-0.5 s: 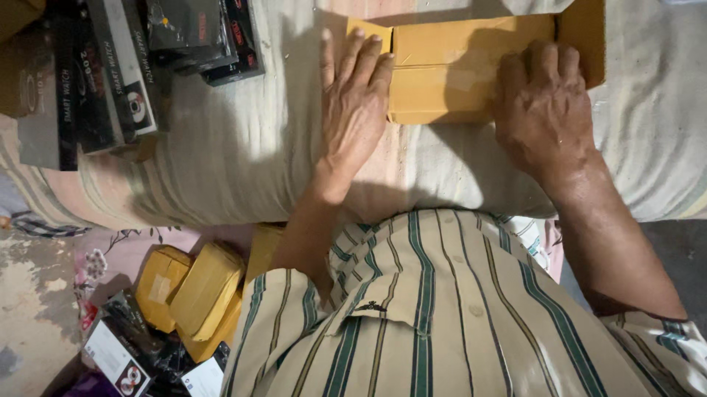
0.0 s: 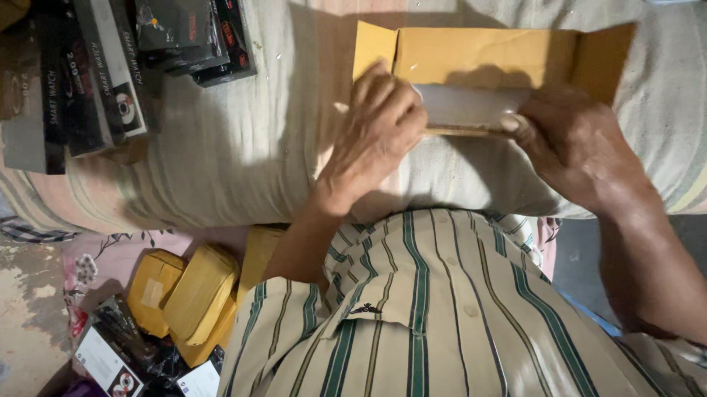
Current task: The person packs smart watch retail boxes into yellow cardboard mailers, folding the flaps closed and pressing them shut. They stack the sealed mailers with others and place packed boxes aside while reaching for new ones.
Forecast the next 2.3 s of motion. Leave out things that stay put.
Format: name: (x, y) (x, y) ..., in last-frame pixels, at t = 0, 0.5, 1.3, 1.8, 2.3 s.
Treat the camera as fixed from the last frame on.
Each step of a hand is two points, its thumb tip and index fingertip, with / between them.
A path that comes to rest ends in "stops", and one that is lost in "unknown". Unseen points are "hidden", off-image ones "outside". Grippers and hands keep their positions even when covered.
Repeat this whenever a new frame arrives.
yellow cardboard mailer box: (484, 82) (472, 82) (474, 58) (470, 70) (476, 97)
black smart watch box: (177, 24) (177, 24) hidden hidden (501, 44)
left hand: (423, 121)/(419, 110) (418, 134)/(431, 130) unknown
right hand: (502, 140)/(516, 113) (511, 59)/(526, 28) (511, 65)/outside (545, 41)/(549, 11) (563, 14)/(567, 26)

